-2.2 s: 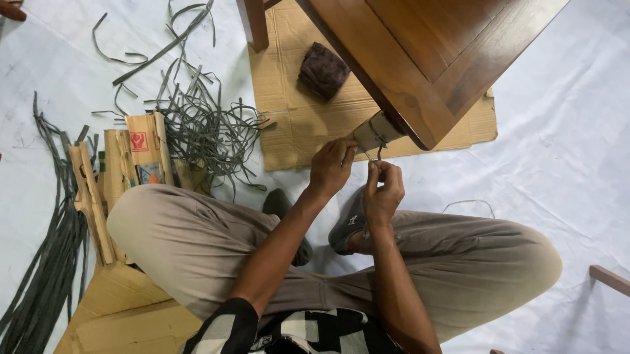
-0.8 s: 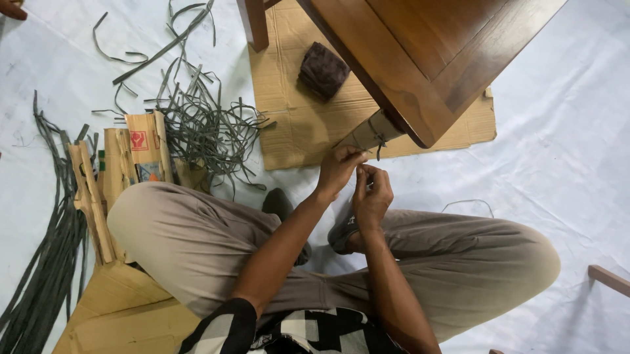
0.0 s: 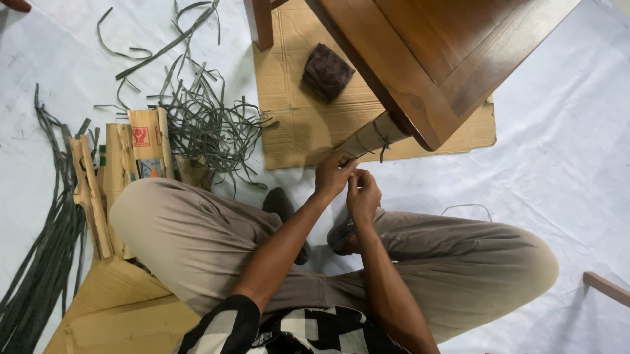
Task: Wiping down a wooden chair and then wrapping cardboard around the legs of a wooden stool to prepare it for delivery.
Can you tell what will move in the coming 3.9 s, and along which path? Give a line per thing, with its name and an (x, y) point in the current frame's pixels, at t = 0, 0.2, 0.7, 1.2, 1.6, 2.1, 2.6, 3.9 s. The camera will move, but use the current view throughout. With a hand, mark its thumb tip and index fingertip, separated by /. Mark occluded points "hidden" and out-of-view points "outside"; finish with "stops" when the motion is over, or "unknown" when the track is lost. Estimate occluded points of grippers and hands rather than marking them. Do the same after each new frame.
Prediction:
thin black tie strip: hidden hidden hidden (266, 130) (318, 140) (342, 170) (342, 164) (352, 150)
left hand: (359, 162)/(355, 161) (343, 166)/(340, 165) (272, 142)/(272, 140) (275, 140)/(274, 139) (326, 163)/(323, 158) (345, 187)/(346, 178) (326, 154)/(326, 156) (347, 148)/(344, 152)
right hand: (352, 175)/(352, 175) (342, 180)/(343, 181) (330, 188)/(332, 188) (329, 187)/(329, 187) (340, 178)/(337, 178) (355, 171)/(351, 173) (358, 172)/(362, 179) (377, 156)/(377, 166)

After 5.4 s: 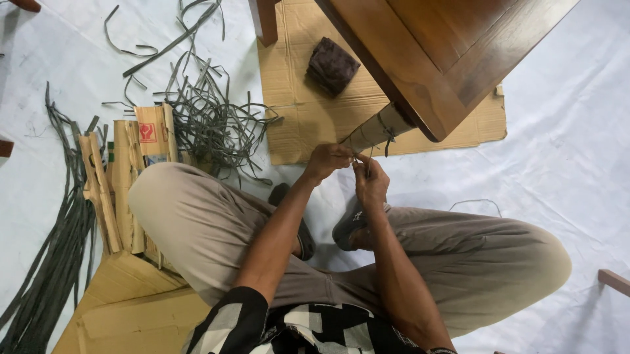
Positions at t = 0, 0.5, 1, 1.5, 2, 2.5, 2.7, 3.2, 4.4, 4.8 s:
left hand: (352, 162)/(350, 153) (352, 159)/(347, 160) (354, 153)/(352, 151) (348, 160)/(347, 153) (346, 147)/(341, 152) (343, 143)/(343, 146) (344, 150)/(343, 152) (351, 159)/(351, 156) (351, 154)/(352, 150) (350, 154)/(350, 151)
right hand: (355, 164)/(358, 157) (353, 160)/(355, 160) (356, 158)/(361, 157) (355, 160)/(353, 159) (368, 154)/(371, 158) (371, 157)/(371, 156) (357, 161)/(359, 157) (353, 158)/(356, 155) (360, 154)/(359, 156) (353, 157)/(357, 154)

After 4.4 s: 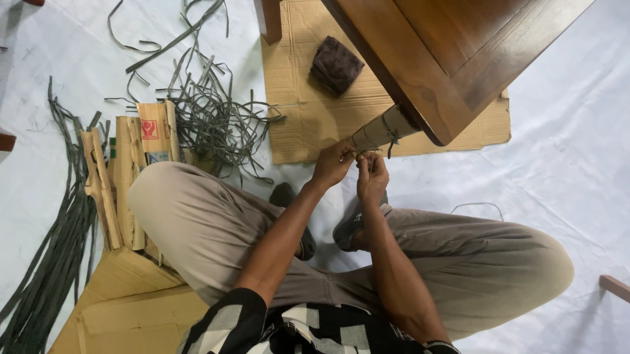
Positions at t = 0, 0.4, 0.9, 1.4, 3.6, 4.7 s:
left hand: (353, 155)/(354, 152) (353, 155)/(352, 152) (352, 158)/(354, 152) (350, 151)/(350, 146) outside (361, 155)/(357, 123)
right hand: (362, 156)/(361, 157) (355, 159)/(359, 155) (356, 158)/(359, 157) (362, 158)/(365, 159) (373, 156)/(373, 162) (377, 148)/(391, 130)

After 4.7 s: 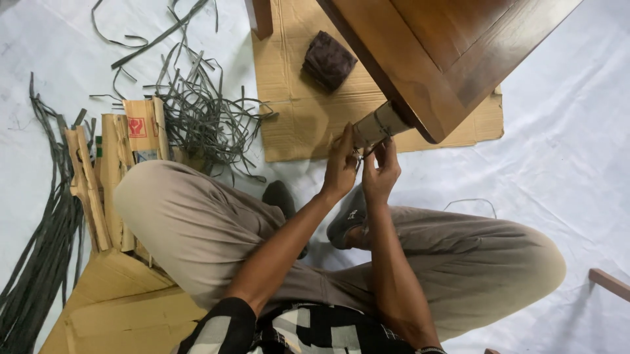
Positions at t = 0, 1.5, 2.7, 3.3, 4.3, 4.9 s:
thin black tie strip: (357, 153) (359, 138) stops
thin black tie strip: hidden (274, 103) (332, 178) (340, 163) (367, 159) (354, 139)
left hand: (354, 156)/(350, 124) (286, 122)/(280, 108) (341, 192)/(345, 194) (344, 163)/(349, 159) (350, 121)/(368, 102) (335, 130)/(334, 128)
right hand: (370, 149)/(384, 131) (349, 162)/(359, 157) (388, 155)/(382, 154) (356, 160)/(350, 167) (372, 121)/(374, 123) (379, 138)/(375, 144)

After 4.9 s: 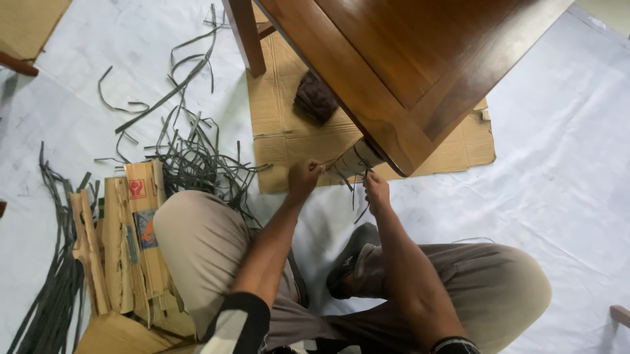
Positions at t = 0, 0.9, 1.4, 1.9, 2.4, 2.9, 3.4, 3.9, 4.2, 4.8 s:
thin black tie strip: (343, 175) (332, 185) (331, 188) (332, 189) (332, 186) stops
left hand: (323, 168)/(322, 166) (338, 192)/(335, 190) (334, 200)/(334, 195) (331, 192)/(329, 185) (333, 184)/(330, 189) (331, 184)/(332, 182) (332, 183)/(329, 180) (335, 191)/(331, 188) (324, 181)/(321, 190) (320, 180)/(319, 185)
right hand: (367, 173)/(363, 179) (328, 207)/(326, 206) (335, 192)/(338, 187) (335, 194)/(335, 190) (333, 194)/(335, 197) (336, 190)/(339, 195) (338, 194)/(339, 192) (341, 195)/(340, 194) (351, 188)/(356, 195) (352, 189)/(356, 194)

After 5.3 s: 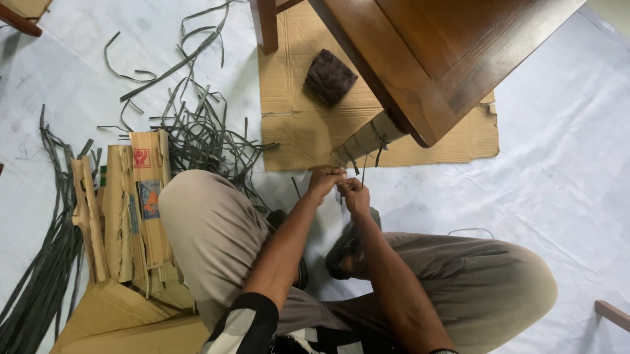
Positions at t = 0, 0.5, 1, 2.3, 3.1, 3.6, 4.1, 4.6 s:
left hand: (346, 176)/(344, 171) (343, 178)/(341, 173) (341, 180)/(341, 172) (344, 163)/(342, 168) (344, 165)/(342, 168) (342, 168)/(340, 164) (329, 156)/(329, 158) (328, 157)/(329, 155)
right hand: (338, 181)/(340, 183) (343, 169)/(346, 173) (347, 172)/(348, 172) (341, 168)/(344, 171) (346, 170)/(349, 174) (344, 170)/(347, 170) (354, 169)/(358, 173) (357, 170)/(360, 175)

